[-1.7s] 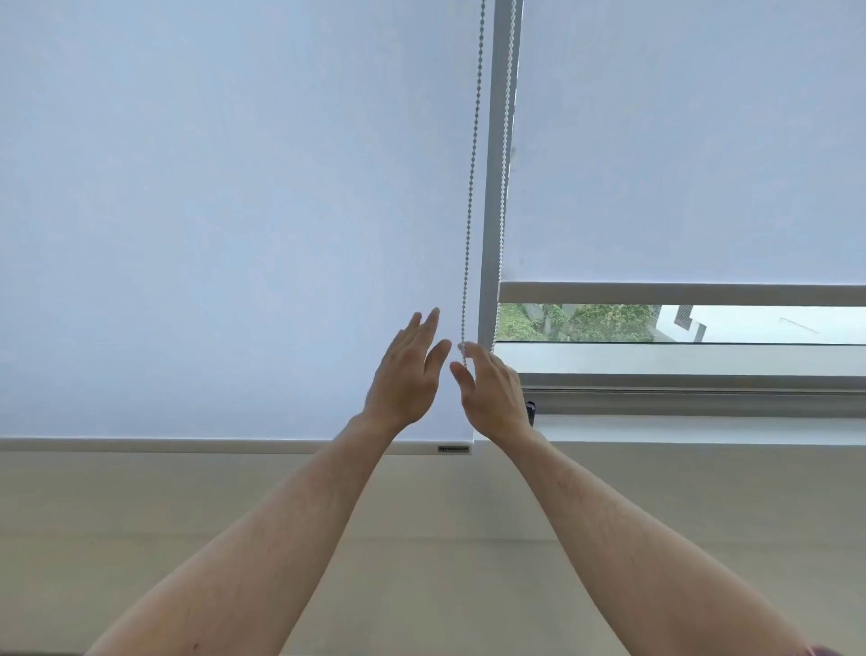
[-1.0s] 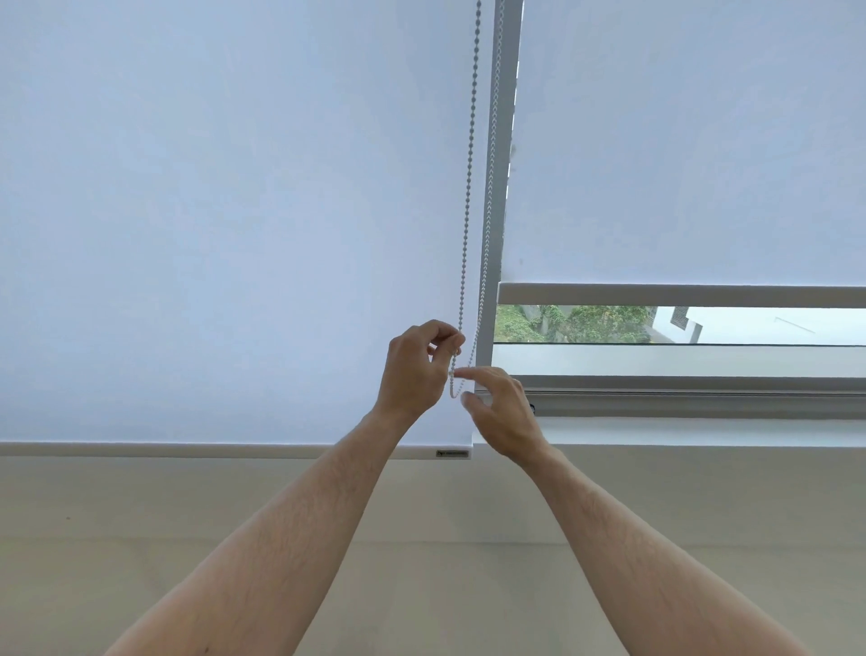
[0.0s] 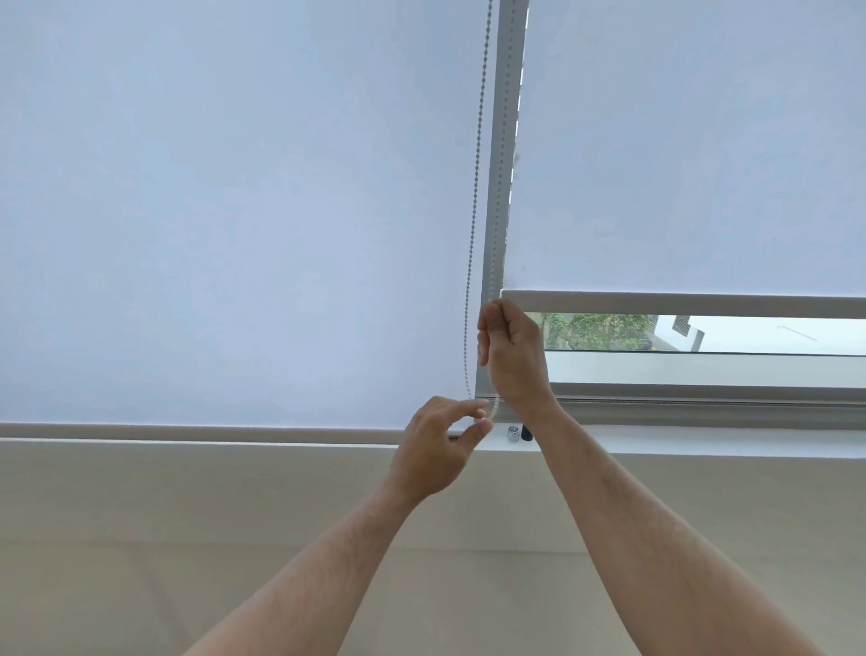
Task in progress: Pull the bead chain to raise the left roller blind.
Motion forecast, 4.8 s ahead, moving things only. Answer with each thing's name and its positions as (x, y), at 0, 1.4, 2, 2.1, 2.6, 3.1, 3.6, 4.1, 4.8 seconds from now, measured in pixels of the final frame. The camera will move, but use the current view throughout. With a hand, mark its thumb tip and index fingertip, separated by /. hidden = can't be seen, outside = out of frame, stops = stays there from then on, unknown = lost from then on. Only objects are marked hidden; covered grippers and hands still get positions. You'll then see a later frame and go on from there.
white bead chain: (497, 243) (500, 230) (516, 231) (514, 230) (500, 225) (506, 227) (507, 205) (502, 182) (503, 167)
white roller blind: (244, 216) (250, 178) (256, 164) (254, 160) (256, 144) (256, 131) (247, 108) (237, 67) outside
left hand: (479, 414)/(484, 404) (489, 365)/(487, 370) (482, 358)/(484, 348) (479, 334)/(483, 324) (498, 292)/(500, 299) (501, 328)/(502, 337) (499, 361)/(500, 352) (500, 220)/(505, 212) (498, 274)/(509, 282)
right hand: (490, 310)/(481, 335) (512, 246)/(484, 259) (512, 293)/(502, 317) (508, 302)/(496, 329) (489, 361)/(475, 386) (520, 252)/(493, 263) (500, 253)/(488, 280) (490, 302)/(478, 329) (524, 242)/(493, 259)

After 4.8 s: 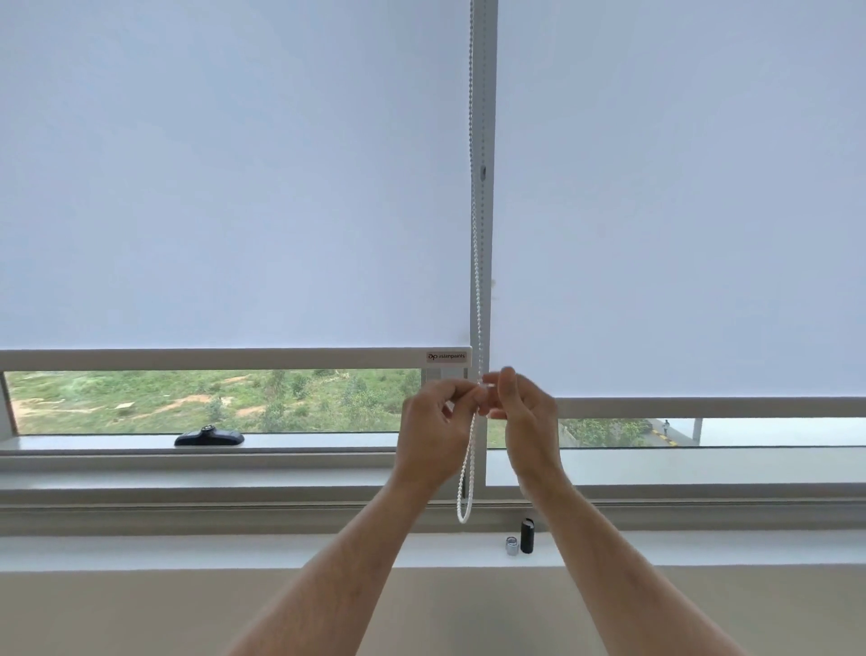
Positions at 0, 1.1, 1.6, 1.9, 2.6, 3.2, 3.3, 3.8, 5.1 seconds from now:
white bead chain: (479, 298) (480, 276) (473, 284) (476, 278) (485, 258) (475, 228) (470, 226) (485, 245) (471, 160)
white roller blind: (234, 180) (222, 117) (214, 84) (209, 71) (213, 29) outside outside outside outside
left hand: (480, 391)/(490, 399) (473, 325)/(477, 318) (479, 361)/(484, 372) (489, 388)/(493, 401) (466, 345)/(480, 354) (481, 265)/(484, 284) (484, 273)/(488, 290) (500, 342)/(501, 362) (468, 209)/(475, 223)
right hand: (502, 361)/(475, 377) (482, 377)/(475, 405) (493, 399)/(466, 413) (505, 304)/(479, 317) (482, 308)/(469, 333) (489, 334)/(460, 362) (516, 301)/(475, 325) (498, 170)/(471, 193) (519, 279)/(469, 314)

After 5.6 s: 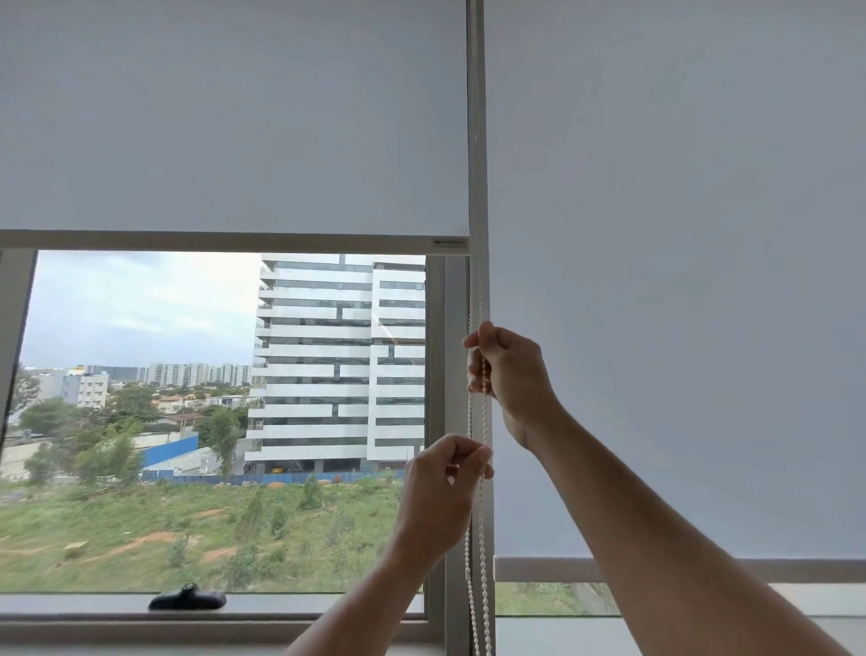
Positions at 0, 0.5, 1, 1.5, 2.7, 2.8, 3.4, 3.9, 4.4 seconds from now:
white bead chain: (483, 392) (488, 350) (487, 330) (495, 339) (484, 307) (484, 304) (488, 302) (496, 254) (481, 252)
white roller blind: (233, 123) (249, 104) (252, 74) (254, 68) (256, 22) (256, 18) outside outside outside
left hand: (483, 448)/(491, 464) (463, 401)/(477, 413) (498, 359)/(504, 374) (508, 410)/(514, 424) (496, 337)/(503, 349) (494, 340)/(502, 350) (498, 380)/(504, 395) (515, 408)/(515, 416) (480, 288)/(488, 325)
right hand: (484, 330)/(467, 355) (490, 393)/(476, 412) (484, 436)/(469, 467) (514, 342)/(485, 365) (484, 413)/(473, 439) (493, 397)/(473, 424) (491, 269)/(469, 281) (504, 295)/(481, 310) (489, 336)/(471, 361)

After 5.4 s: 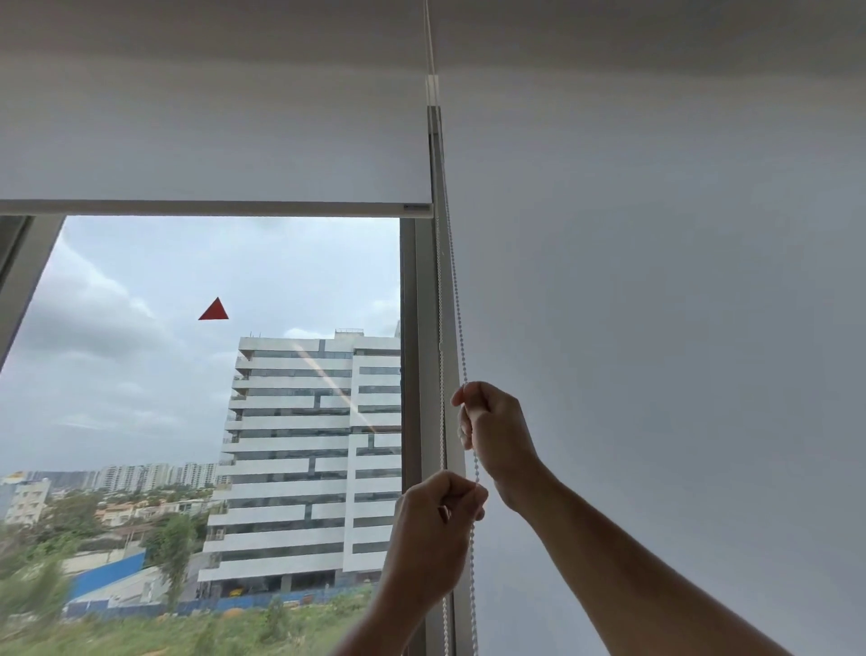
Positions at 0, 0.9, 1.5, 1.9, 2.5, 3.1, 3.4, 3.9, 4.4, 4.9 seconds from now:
white bead chain: (461, 365) (445, 378) (446, 379) (452, 360) (446, 349) (446, 342) (442, 338) (438, 335) (442, 347) (455, 336)
white roller blind: (214, 105) (224, 94) (202, 72) (202, 56) (214, 44) (198, 30) (192, 28) (199, 29) (198, 16) (195, 10)
left hand: (482, 488)/(485, 509) (449, 408)/(460, 427) (462, 446)/(465, 465) (474, 487)/(475, 508) (450, 397)/(462, 419) (469, 438)/(472, 464) (468, 458)/(472, 478) (425, 402)/(446, 429) (454, 427)/(460, 437) (473, 457)/(475, 467)
right hand: (474, 404)/(449, 409) (458, 493)/(445, 516) (473, 388)/(446, 415) (460, 404)/(442, 425) (447, 456)/(436, 492) (476, 388)/(451, 417) (456, 393)/(435, 404) (445, 420)/(430, 450) (445, 465)/(437, 497) (463, 368)/(442, 383)

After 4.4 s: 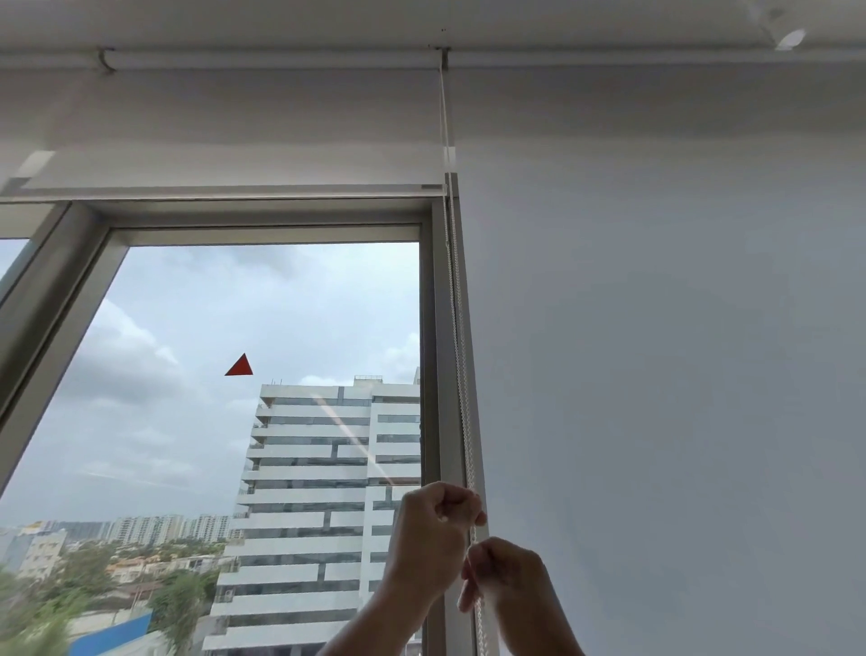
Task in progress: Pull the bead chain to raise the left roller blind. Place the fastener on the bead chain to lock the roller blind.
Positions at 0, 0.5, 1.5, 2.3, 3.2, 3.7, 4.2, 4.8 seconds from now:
white bead chain: (463, 413) (476, 401) (468, 404) (468, 465) (461, 652) outside outside outside
white roller blind: (246, 129) (244, 126) (250, 115) (261, 165) hidden hidden hidden hidden
left hand: (476, 499)/(483, 511) (497, 534)/(500, 546) (481, 463)/(493, 492) (481, 514)/(487, 510) outside outside outside outside
right hand: (468, 542)/(460, 578) (485, 435)/(463, 450) (475, 496)/(456, 535) (499, 562)/(478, 602) outside outside outside outside

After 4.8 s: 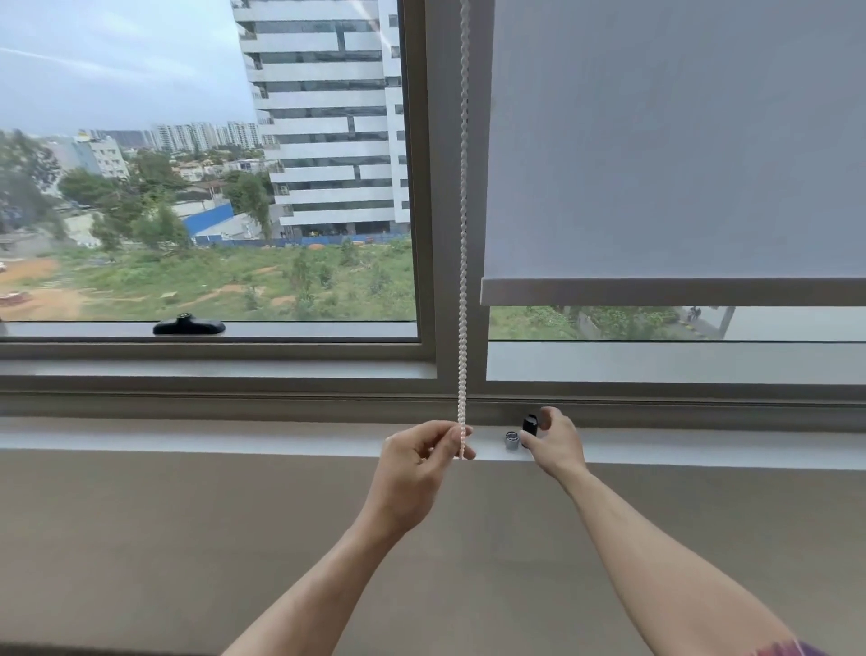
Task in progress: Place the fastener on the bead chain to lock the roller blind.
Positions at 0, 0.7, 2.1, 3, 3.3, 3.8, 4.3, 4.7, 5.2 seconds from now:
white bead chain: (463, 257) (491, 268) (501, 262) (485, 276) (479, 281) (486, 275) (506, 267) (512, 263) (501, 261)
black fastener body: (529, 426) (529, 413) (452, 404) (439, 395) (433, 394) (435, 399) (436, 409) (427, 413) (418, 415)
small silver fastener cap: (511, 440) (511, 440) (511, 440) (511, 440) (511, 439) (482, 392) (468, 372) (443, 385) (435, 386)
left hand: (459, 429)/(475, 435) (487, 434)/(474, 391) (476, 426)/(469, 380) (467, 417)/(459, 370) (461, 417)/(454, 371) (465, 422)/(454, 374) (472, 420)/(460, 374) (467, 416)/(461, 376) (462, 421)/(454, 377)
right hand: (521, 435)/(540, 416) (522, 413)/(527, 411) (446, 417)/(460, 406) (511, 442)/(520, 434) (508, 443)/(505, 433) (483, 394)/(483, 384) (468, 387)/(469, 363) (446, 401)/(456, 380) (444, 397)/(447, 391)

